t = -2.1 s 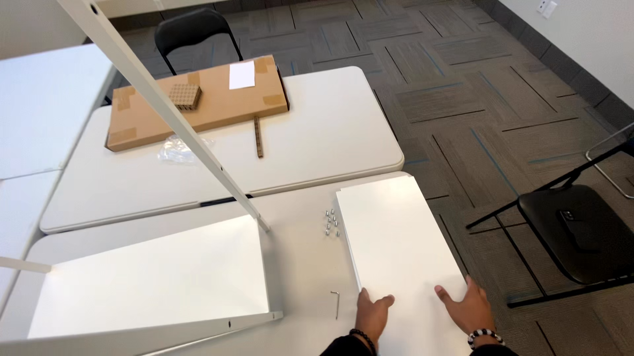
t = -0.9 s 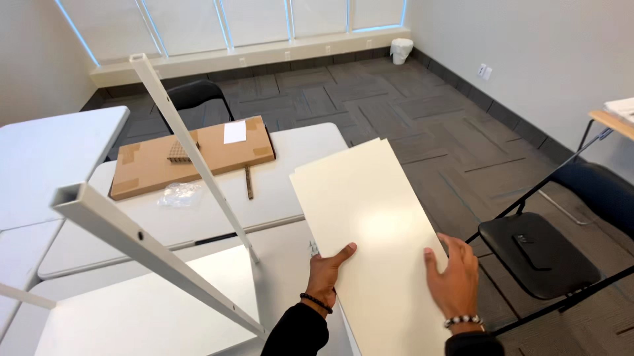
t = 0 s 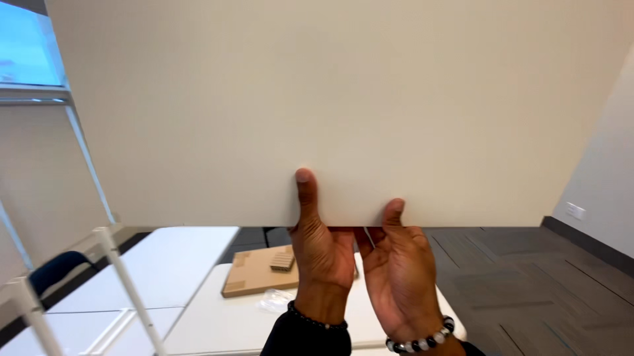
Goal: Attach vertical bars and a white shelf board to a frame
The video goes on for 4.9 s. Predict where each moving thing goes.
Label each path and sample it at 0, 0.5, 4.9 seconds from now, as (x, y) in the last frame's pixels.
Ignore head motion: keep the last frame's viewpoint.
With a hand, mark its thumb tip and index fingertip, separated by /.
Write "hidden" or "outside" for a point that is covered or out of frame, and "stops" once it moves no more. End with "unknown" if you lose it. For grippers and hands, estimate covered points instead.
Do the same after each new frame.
white shelf board: (332, 94) (159, 138) outside
left hand: (307, 178)/(307, 166) (130, 200)/(168, 184) outside
right hand: (403, 200)/(371, 193) (230, 196)/(224, 202) outside

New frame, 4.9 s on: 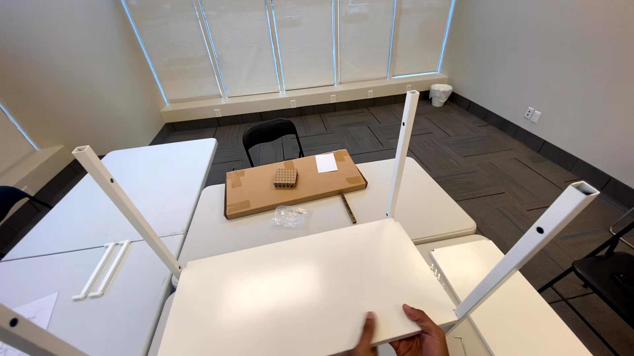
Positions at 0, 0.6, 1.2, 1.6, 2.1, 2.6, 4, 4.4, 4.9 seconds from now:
white shelf board: (302, 297) (312, 294) (314, 291) (324, 284) (332, 286) (328, 288) (303, 290) stops
small silver screw: hidden hidden hidden hidden (433, 291) (446, 294) (447, 313) hidden hidden
left hand: (371, 333)/(346, 325) (408, 304)/(376, 293) (433, 301)/(414, 294) (426, 303)/(398, 291) (417, 310)/(383, 298) (420, 309)/(382, 295) (423, 300)/(394, 284) stops
right hand: (405, 307)/(395, 300) (441, 301)/(426, 296) (463, 329)/(444, 335) (464, 295)/(460, 294) (437, 292)/(433, 289) (445, 296)/(436, 291) (453, 309)/(452, 310) (450, 297)/(469, 325) (452, 295)/(461, 313)

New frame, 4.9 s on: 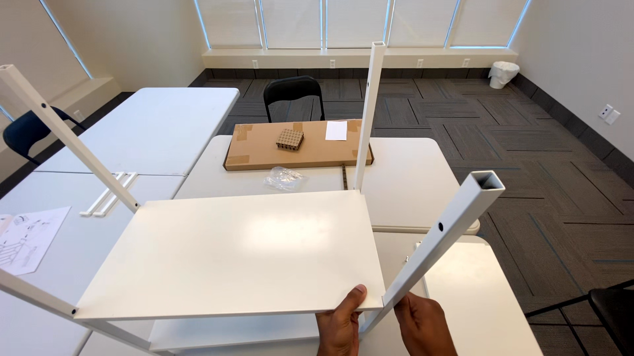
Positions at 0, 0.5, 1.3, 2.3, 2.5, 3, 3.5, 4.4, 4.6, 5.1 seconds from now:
left hand: (362, 288)/(338, 265) (361, 286)/(336, 266) (359, 286)/(339, 267) (360, 287)/(342, 271) (359, 287)/(341, 270) (359, 287)/(342, 270) (357, 287)/(342, 274) (354, 296)/(334, 273) stops
right hand: (399, 293)/(404, 314) (403, 292)/(401, 311) (406, 287)/(404, 317) (397, 302)/(392, 305) (396, 297)/(390, 309) (398, 298)/(395, 313) (397, 297)/(399, 315) (392, 311)/(384, 311) (390, 309)/(377, 312) (394, 306)/(400, 340)

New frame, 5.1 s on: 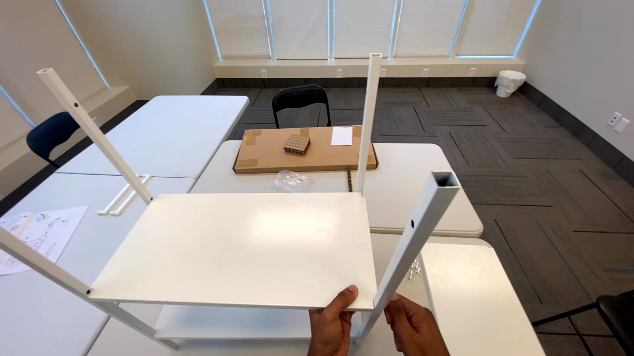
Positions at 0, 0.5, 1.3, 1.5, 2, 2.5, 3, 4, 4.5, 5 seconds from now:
white shelf board: (246, 245) (252, 251) (252, 259) stops
small silver screw: hidden hidden hidden hidden (414, 275) (413, 271) (418, 276) (433, 209) (385, 201) (378, 185)
left hand: (353, 287)/(330, 264) (352, 287)/(332, 266) (370, 327)/(360, 347) (417, 317)/(420, 339) (394, 318)/(395, 313) (385, 323)/(383, 313) (405, 307)/(403, 293) (385, 125)/(373, 146) (340, 184)/(334, 187) (355, 202)/(345, 211)
right hand: (392, 296)/(398, 328) (390, 293)/(371, 310) (392, 294)/(393, 322) (419, 290)/(421, 313) (418, 289)/(411, 278) (416, 288)/(407, 277) (418, 286)/(414, 282) (433, 224)/(428, 219) (385, 216)/(381, 212) (383, 186)/(375, 183)

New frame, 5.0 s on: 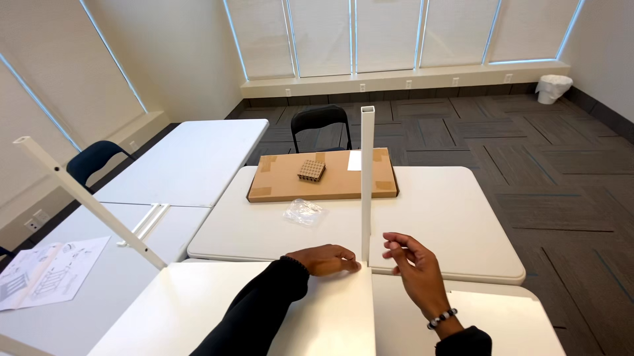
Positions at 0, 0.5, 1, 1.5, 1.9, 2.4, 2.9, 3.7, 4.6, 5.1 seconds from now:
white shelf board: (248, 321) (242, 315) (236, 313) (234, 312) (232, 309) (228, 301) (228, 295) (224, 297) (227, 325) (231, 328)
small silver screw: (387, 242) (366, 236) (356, 237) (355, 243) (355, 243) (354, 244) (351, 245) (363, 249) (372, 268) (372, 271)
left hand: (360, 265)/(350, 270) (357, 251)/(355, 256) (350, 248)/(354, 255) (349, 245)/(355, 258) (345, 243)/(353, 256) (342, 245)/(336, 262) (333, 237)/(320, 249) (332, 233)/(325, 237) (358, 257)/(340, 273) (354, 257)/(336, 281)
right hand: (393, 244)/(384, 239) (373, 234)/(363, 230) (364, 233)/(353, 232) (364, 241)/(353, 243) (369, 242)/(354, 245) (368, 244)/(351, 246) (359, 238)/(348, 242) (362, 238)/(354, 232) (381, 270)/(377, 264) (374, 273)/(374, 266)

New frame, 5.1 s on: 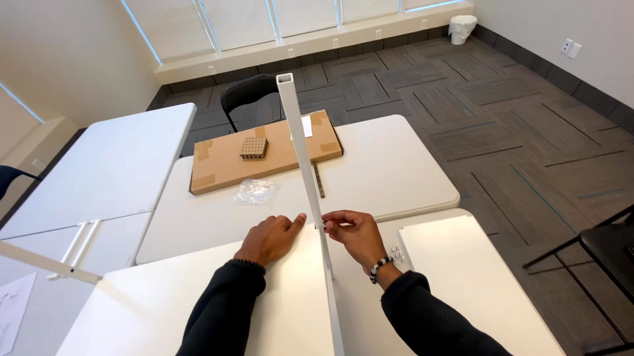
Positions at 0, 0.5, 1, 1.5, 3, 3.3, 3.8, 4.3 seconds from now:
left hand: (305, 216)/(294, 243) (301, 211)/(292, 235) (300, 211)/(291, 236) (295, 207)/(286, 237) stops

